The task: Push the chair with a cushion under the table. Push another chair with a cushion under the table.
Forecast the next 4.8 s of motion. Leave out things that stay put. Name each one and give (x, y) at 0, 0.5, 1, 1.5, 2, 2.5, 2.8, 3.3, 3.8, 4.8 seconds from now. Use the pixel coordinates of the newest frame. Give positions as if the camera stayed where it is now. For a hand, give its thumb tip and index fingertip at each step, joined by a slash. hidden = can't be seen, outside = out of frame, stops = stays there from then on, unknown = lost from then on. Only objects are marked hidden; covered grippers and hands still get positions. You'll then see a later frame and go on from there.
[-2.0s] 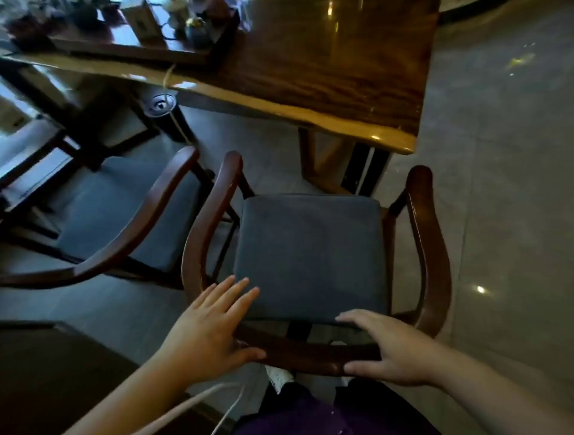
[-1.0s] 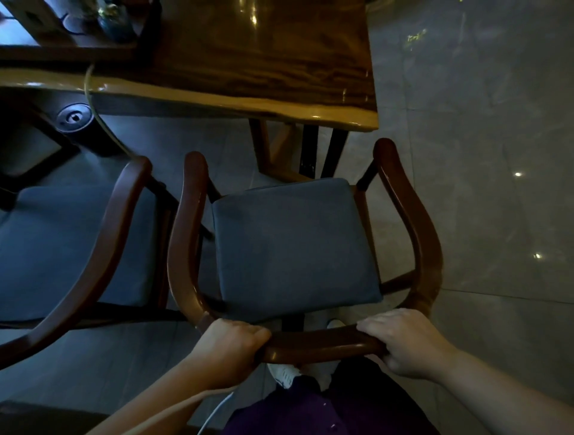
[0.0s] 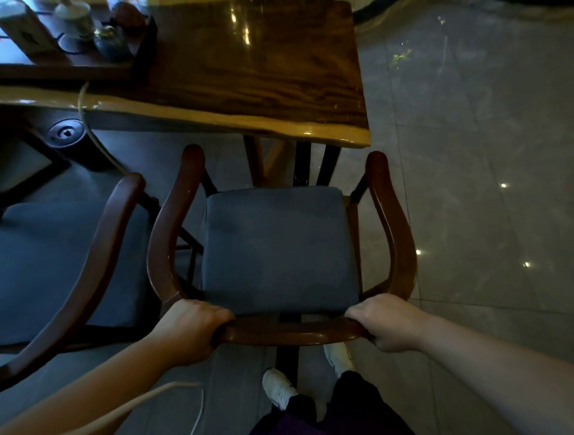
wooden armchair with blue-grey cushion: (280, 251) (284, 244) (280, 247) (273, 234) stops
wooden armchair with blue-grey cushion: (54, 269) (54, 269) (54, 269) (54, 269) (54, 269) (54, 269) (54, 269) (38, 269) (33, 268) (18, 266)
left hand: (226, 335)/(225, 329) (236, 317)/(240, 307) (235, 326)/(238, 317) (187, 354)/(179, 289) (64, 361)/(37, 302) outside outside outside outside outside
right hand: (366, 334)/(352, 329) (371, 312)/(359, 309) (364, 325)/(352, 321) (252, 358)/(228, 297) (138, 330)/(101, 288) (63, 335)/(28, 302) outside (23, 380)/(37, 359) (27, 374)/(33, 367) (4, 388)/(9, 363)

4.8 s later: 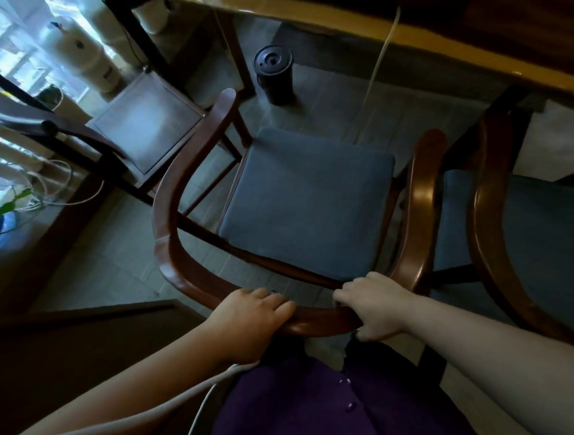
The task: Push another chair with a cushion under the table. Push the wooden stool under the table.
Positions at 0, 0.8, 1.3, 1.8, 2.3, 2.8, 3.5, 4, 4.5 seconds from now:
wooden armchair with blue-grey cushion: (309, 204) (299, 195) (309, 178) (313, 168) (315, 171) (316, 171) (336, 178) stops
right hand: (352, 333)/(339, 306) (287, 315)/(283, 299) (304, 276)/(304, 265) (305, 256)/(308, 244) (304, 261)/(307, 249) (301, 265)/(304, 250) (227, 184)/(236, 134) (91, 140)/(115, 106) (29, 100)/(57, 83)

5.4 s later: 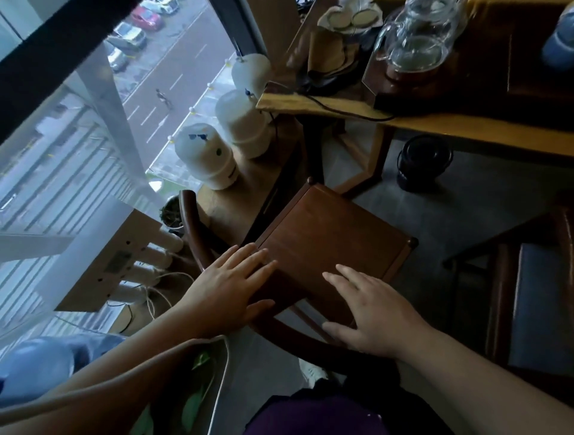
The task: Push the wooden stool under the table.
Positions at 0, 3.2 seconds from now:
wooden stool with curved backrest: (332, 251) (389, 245)
left hand: (273, 301)/(272, 263) (327, 291)/(334, 291)
right hand: (321, 321)/(323, 268) (462, 359)/(462, 351)

